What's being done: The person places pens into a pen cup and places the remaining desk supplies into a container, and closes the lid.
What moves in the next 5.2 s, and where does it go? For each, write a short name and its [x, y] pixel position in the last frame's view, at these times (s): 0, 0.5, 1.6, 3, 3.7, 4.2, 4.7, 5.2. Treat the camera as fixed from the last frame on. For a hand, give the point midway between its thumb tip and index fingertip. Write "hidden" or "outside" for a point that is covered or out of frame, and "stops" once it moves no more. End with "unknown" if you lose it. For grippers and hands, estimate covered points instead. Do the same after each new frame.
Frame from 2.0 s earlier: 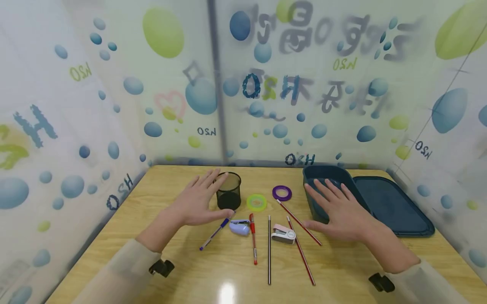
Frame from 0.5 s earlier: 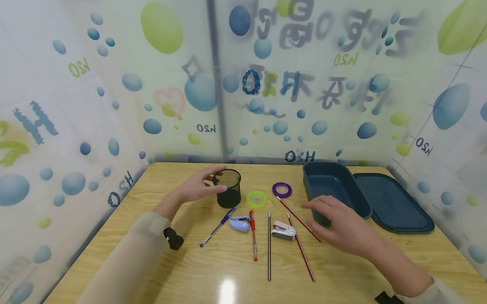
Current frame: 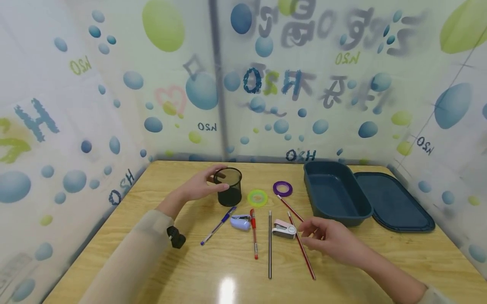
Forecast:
red striped pencil: [301, 246] [302, 246] [308, 246] [311, 247] [311, 241] [308, 231] [297, 212] [282, 191]
right hand: [295, 237] [295, 243] [298, 243] [302, 242] [302, 236] [299, 225] [290, 206] [276, 185]

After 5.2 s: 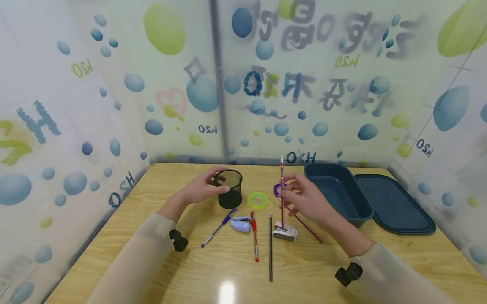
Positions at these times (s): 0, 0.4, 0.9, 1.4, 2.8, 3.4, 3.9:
red striped pencil: [282, 193] [273, 178] [266, 160] [256, 152] [239, 180] stops
right hand: [276, 187] [269, 174] [263, 157] [254, 150] [248, 175] [264, 191] [266, 215]

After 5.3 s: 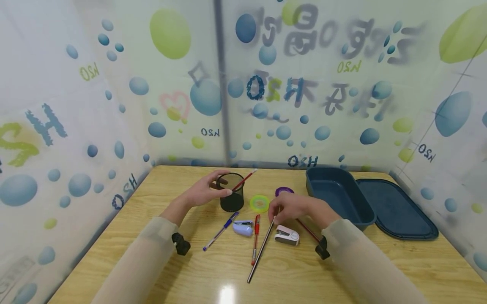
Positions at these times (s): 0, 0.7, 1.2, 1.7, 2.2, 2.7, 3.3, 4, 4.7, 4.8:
black striped pencil: [262, 248] [257, 234] [255, 229] [257, 208] [261, 176] [258, 176] [244, 182] stops
right hand: [268, 222] [271, 213] [266, 206] [270, 188] [279, 164] [272, 164] [263, 168] [268, 176] [258, 210] [258, 212]

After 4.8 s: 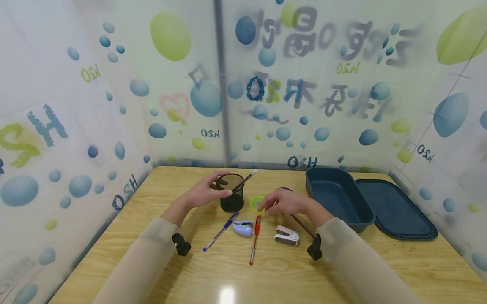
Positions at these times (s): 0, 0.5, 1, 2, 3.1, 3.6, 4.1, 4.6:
red gel pen: [255, 240] [255, 240] [251, 240] [251, 241] [255, 230] [253, 211] [253, 179] [251, 179]
right hand: [258, 213] [256, 220] [259, 223] [259, 224] [261, 209] [264, 192] [267, 168] [263, 167]

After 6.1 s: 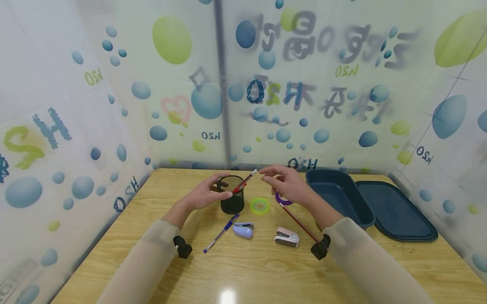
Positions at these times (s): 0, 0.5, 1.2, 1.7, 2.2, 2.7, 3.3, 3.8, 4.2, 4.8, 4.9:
red striped pencil: [302, 225] [302, 225] [302, 225] [302, 225] [302, 225] [302, 225] [301, 225] [308, 233] [316, 239] stops
right hand: [257, 176] [269, 186] [282, 203] [283, 211] [307, 238] [319, 243] [317, 245] [329, 251] [340, 256] [325, 246] [318, 243]

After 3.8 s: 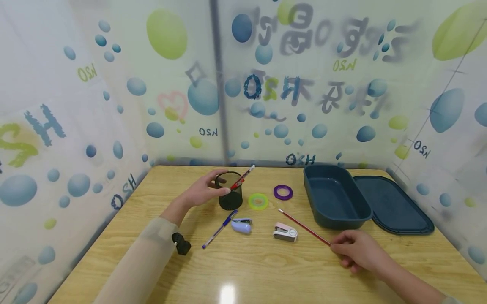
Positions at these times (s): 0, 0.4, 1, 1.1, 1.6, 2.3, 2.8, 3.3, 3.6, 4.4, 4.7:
red striped pencil: [306, 229] [314, 235] [316, 237] [316, 237] [314, 240] [317, 242] [319, 242] [312, 224] [307, 205] [270, 162] [257, 155]
right hand: [327, 246] [338, 251] [323, 241] [316, 239] [306, 238] [306, 242] [308, 239] [306, 222] [301, 205] [266, 165] [254, 155]

